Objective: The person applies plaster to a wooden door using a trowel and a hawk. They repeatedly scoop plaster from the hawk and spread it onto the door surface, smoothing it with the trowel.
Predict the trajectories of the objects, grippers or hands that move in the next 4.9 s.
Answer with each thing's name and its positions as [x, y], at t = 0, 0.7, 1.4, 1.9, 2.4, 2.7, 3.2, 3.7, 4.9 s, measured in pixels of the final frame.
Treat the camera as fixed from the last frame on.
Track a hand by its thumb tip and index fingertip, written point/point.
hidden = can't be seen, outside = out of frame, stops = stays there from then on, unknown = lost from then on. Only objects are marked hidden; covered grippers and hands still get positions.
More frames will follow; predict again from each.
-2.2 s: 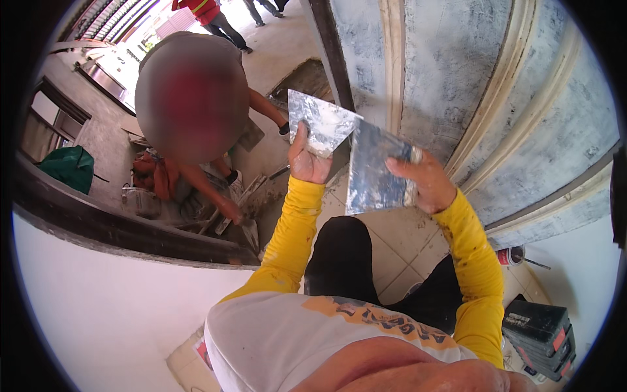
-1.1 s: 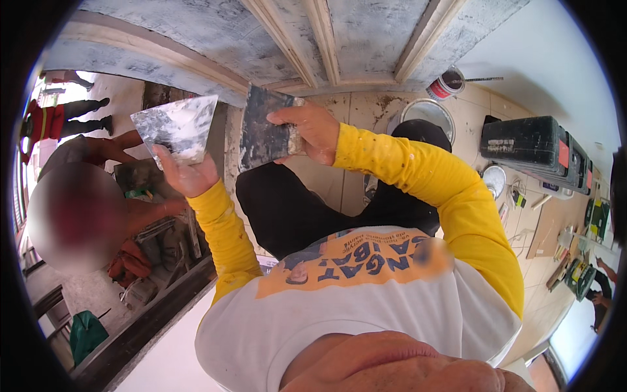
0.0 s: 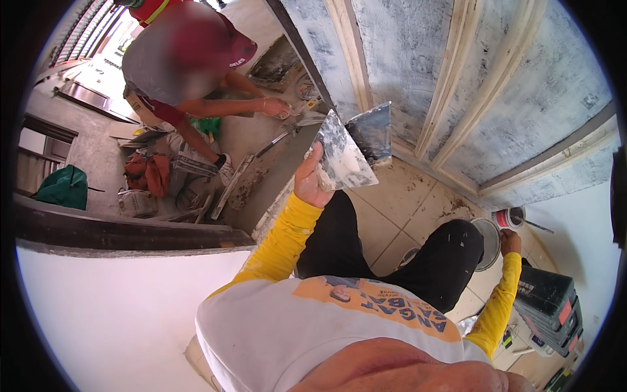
plaster-covered metal scraper: [341, 157] [353, 153] [377, 165] [370, 165] [369, 167] [375, 167] [403, 156] [474, 125] [463, 164]
dark metal scraper: [372, 132] [387, 133] [417, 165] [407, 161] [406, 161] [420, 165] [450, 165] [537, 109] [515, 182]
large open paint can: [485, 243] [491, 252] [494, 294] stops
left hand: [313, 145]/[331, 135] [328, 141]/[347, 135] [362, 139]/[381, 138] [353, 143]/[372, 141] [353, 145]/[372, 141] [352, 137]/[379, 130] [378, 108]/[416, 106] [422, 69]/[463, 66] [455, 117]/[482, 127]
right hand: [503, 234]/[502, 231] [509, 259]/[510, 258] unknown

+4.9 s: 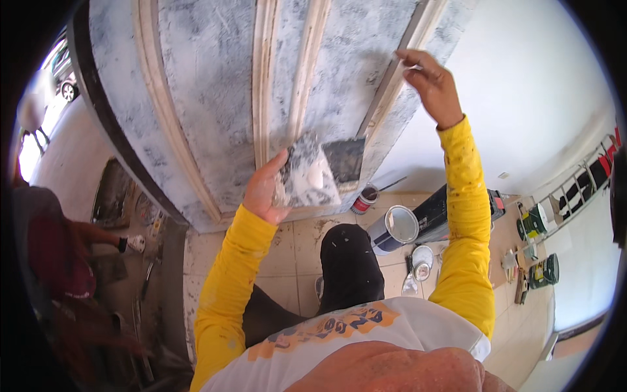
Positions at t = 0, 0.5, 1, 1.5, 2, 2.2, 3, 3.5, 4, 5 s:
plaster-covered metal scraper: [307, 176] [294, 191] [291, 191] [289, 191] [286, 193] [286, 193] [284, 192] [284, 192] [282, 192] [274, 194]
dark metal scraper: [344, 161] [329, 177] [326, 177] [323, 176] [320, 178] [320, 177] [320, 176] [320, 174] [317, 174] [308, 174]
left hand: [287, 153]/[305, 148] [278, 170]/[295, 167] [273, 171]/[292, 168] [272, 171]/[288, 167] [269, 172]/[285, 169] [267, 174]/[283, 170] [265, 174]/[281, 170] [262, 174]/[277, 169] [264, 178]/[277, 171] [258, 197]/[262, 165]
right hand: [410, 77]/[399, 56] [447, 23]/outside [450, 19]/outside outside outside outside outside outside outside outside

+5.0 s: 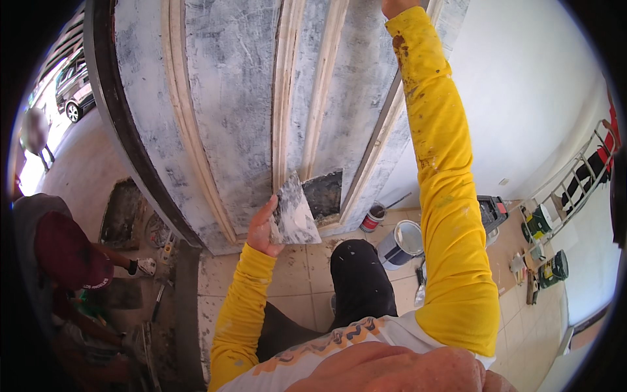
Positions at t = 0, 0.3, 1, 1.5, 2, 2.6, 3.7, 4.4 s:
plaster-covered metal scraper: [293, 215] [291, 216] [300, 218] [302, 217] [301, 217] [305, 216] [245, 246] [244, 242]
dark metal scraper: [324, 195] [324, 197] [332, 199] [335, 200] [334, 198] [330, 203] [268, 221] [268, 219]
left hand: [280, 217]/[280, 189] [273, 202]/[288, 194] [280, 200]/[295, 194] [284, 199]/[303, 194] [280, 198]/[299, 193] [285, 196]/[299, 190] [220, 231]/[233, 222] [222, 227]/[236, 218]
right hand: outside outside outside outside outside [344, 207]/[317, 205] [351, 233]/[354, 213] [345, 242]/[342, 224]

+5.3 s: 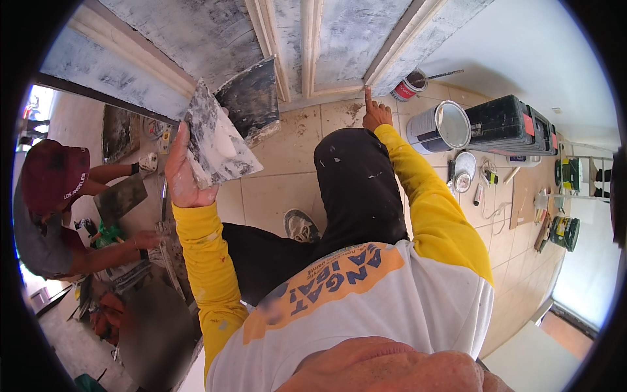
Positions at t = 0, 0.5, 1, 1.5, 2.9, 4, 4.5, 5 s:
plaster-covered metal scraper: [217, 140] [222, 137] [226, 135] [230, 135] [251, 120] [234, 134] [231, 138] [229, 139]
dark metal scraper: [251, 99] [257, 99] [262, 98] [270, 94] [258, 82] [255, 102] [253, 104] [251, 104]
left hand: [179, 129]/[201, 106] [185, 125]/[211, 103] [190, 120]/[215, 100] [222, 175]/[207, 109] [228, 124]/[227, 103] [194, 129]/[206, 116] [192, 134]/[206, 119] [190, 134]/[205, 118]
right hand: [369, 114]/[369, 88] [361, 114]/[366, 88] [364, 115]/[365, 89] [364, 111]/[370, 105] [307, 106]/[267, 97] [346, 109]/[350, 92] [330, 109]/[342, 88] [325, 110]/[340, 89]

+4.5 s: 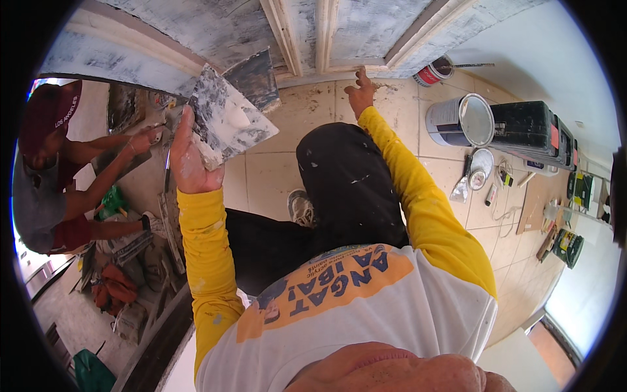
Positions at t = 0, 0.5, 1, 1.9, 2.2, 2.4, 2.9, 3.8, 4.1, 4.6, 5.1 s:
plaster-covered metal scraper: [229, 118] [227, 119] [225, 119] [233, 114] [239, 112] [236, 114] [234, 118] [256, 108] [255, 109] [252, 111] [239, 117]
dark metal scraper: [255, 79] [253, 80] [253, 80] [260, 78] [268, 77] [264, 76] [265, 78] [274, 73] [273, 73] [272, 74] [262, 80]
left hand: [185, 114]/[201, 96] [182, 114]/[200, 95] [181, 115]/[199, 94] [188, 110]/[205, 93] [193, 109]/[208, 93] [234, 162]/[200, 102] [192, 118]/[190, 90] [213, 101]/[229, 86] [213, 104]/[225, 90] [211, 103]/[222, 90] [195, 111]/[208, 95]
right hand: [345, 87]/[360, 66] [340, 87]/[358, 66] [339, 94]/[347, 68] [382, 95]/[374, 72] [398, 93]/[391, 69] [390, 93]/[388, 71] [397, 84]/[383, 60] [311, 135]/[292, 94] [296, 134]/[272, 103] [371, 102]/[361, 76] [391, 101]/[397, 76]

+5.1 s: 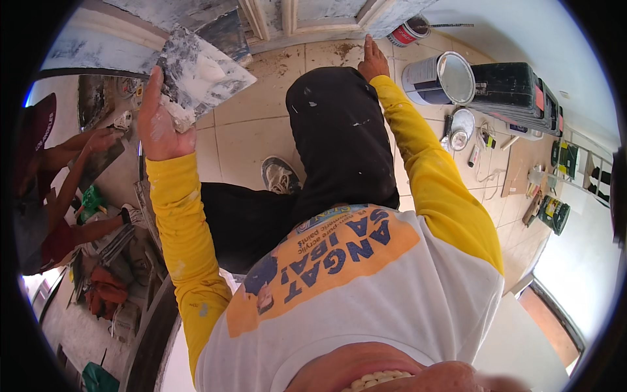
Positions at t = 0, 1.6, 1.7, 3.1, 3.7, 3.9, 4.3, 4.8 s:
plaster-covered metal scraper: [201, 76] [201, 85] [201, 84] [193, 86] [192, 84] [212, 55] [277, 7] hidden
dark metal scraper: [224, 36] [229, 44] [229, 44] [219, 46] [220, 42] [255, 9] outside hidden
left hand: [155, 75]/[169, 59] [152, 82]/[167, 62] [153, 81]/[168, 61] [145, 88]/[159, 70] [148, 101]/[160, 69] [205, 103]/[171, 49] outside unknown
right hand: [364, 60]/[369, 35] [357, 60]/[366, 37] [357, 61]/[366, 38] [319, 57]/[300, 37] [329, 59]/[322, 45] [346, 22]/[342, 3] outside unknown

